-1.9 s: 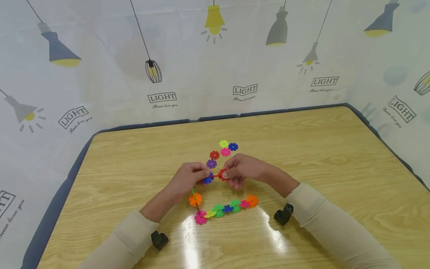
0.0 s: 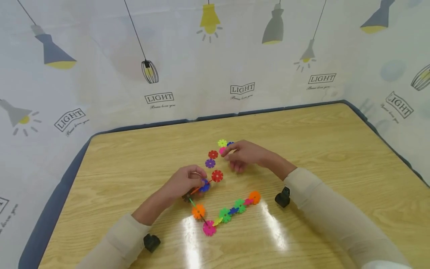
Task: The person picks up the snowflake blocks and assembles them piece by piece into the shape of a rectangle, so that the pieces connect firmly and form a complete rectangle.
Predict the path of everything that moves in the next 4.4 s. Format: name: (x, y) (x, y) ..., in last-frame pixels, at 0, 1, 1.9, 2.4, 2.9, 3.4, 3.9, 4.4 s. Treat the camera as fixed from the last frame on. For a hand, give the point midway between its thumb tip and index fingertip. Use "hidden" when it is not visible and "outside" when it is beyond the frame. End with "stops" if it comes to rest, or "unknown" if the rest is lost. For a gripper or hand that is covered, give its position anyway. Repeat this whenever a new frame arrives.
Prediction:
multicolored snowflake block assembly: (199, 211) (201, 219) (211, 221) (211, 221) (212, 223) (219, 225) stops
purple snowflake block: (210, 163) (215, 165) (217, 167) (216, 171) (214, 172) (210, 173) stops
blue snowflake block: (230, 143) (230, 143) (230, 143) (230, 143) (230, 143) (231, 145) (232, 147) (233, 152)
right hand: (224, 157) (216, 164) (219, 167) (218, 171) (220, 165) (230, 146) (231, 148) (233, 151)

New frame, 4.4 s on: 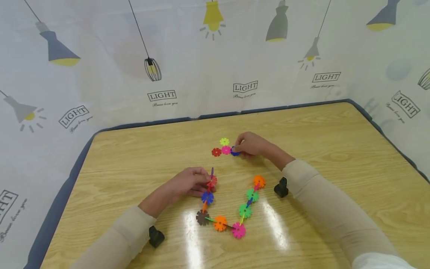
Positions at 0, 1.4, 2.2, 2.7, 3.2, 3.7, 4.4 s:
multicolored snowflake block assembly: (221, 223) (215, 225) (211, 226) (214, 226) (214, 228) (214, 229) (232, 226)
blue snowflake block: (235, 151) (218, 168) (218, 171) (216, 169) (213, 170) (211, 170) (207, 170)
right hand: (235, 150) (218, 165) (218, 167) (223, 154) (225, 149) (231, 152) (231, 156)

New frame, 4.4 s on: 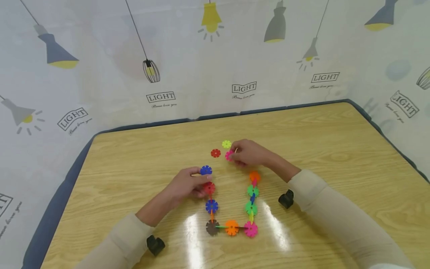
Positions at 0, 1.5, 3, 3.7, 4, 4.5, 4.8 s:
multicolored snowflake block assembly: (232, 227) (245, 223) (241, 223) stops
pink snowflake block: (229, 155) (218, 168) (216, 172) stops
red snowflake block: (216, 153) (216, 153) (215, 153) (219, 154) (223, 153) (225, 162) (225, 167)
right hand: (230, 157) (219, 170) (217, 151) (222, 156) (226, 156) (226, 163) (224, 166)

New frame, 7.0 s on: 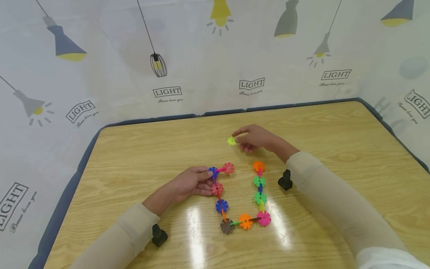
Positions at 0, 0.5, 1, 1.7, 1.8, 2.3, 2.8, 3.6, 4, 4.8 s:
blue snowflake block: (214, 173) (212, 176) (210, 175) (210, 179) stops
yellow snowflake block: (232, 140) (235, 140) (238, 142) (243, 145) (243, 146) (241, 157) (235, 163) (229, 168) stops
left hand: (214, 173) (217, 172) (217, 175) (218, 173) (219, 173) (221, 169) stops
right hand: (233, 138) (233, 143) (239, 147) (241, 146) (242, 146) (241, 157) (236, 164) (231, 169) (232, 165) (252, 161)

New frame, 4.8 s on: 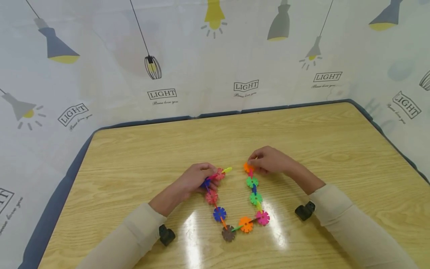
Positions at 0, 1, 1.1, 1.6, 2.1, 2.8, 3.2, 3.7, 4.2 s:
multicolored snowflake block assembly: (246, 224) (244, 227) (244, 227) (243, 226) (242, 227) (242, 226) (242, 213) (243, 202) (254, 190)
blue snowflake block: (206, 183) (208, 182) (208, 182) (208, 181) (207, 182) (208, 182) (203, 178) (198, 175) (201, 185)
pink snowflake block: (213, 177) (214, 177) (214, 177) (213, 176) (213, 177) (212, 176) (208, 171) (202, 168) (204, 177)
red snowflake block: (220, 173) (221, 174) (221, 174) (219, 172) (219, 174) (219, 172) (213, 166) (208, 163) (207, 170)
yellow snowflake block: (227, 170) (229, 170) (229, 170) (227, 169) (227, 169) (226, 167) (219, 161) (214, 157) (210, 161)
left hand: (219, 170) (220, 170) (220, 170) (218, 168) (218, 170) (217, 169) (212, 163) (207, 160) (205, 169)
right hand: (247, 162) (237, 163) (236, 163) (234, 162) (234, 163) (232, 161) (238, 160) (244, 179) (245, 168)

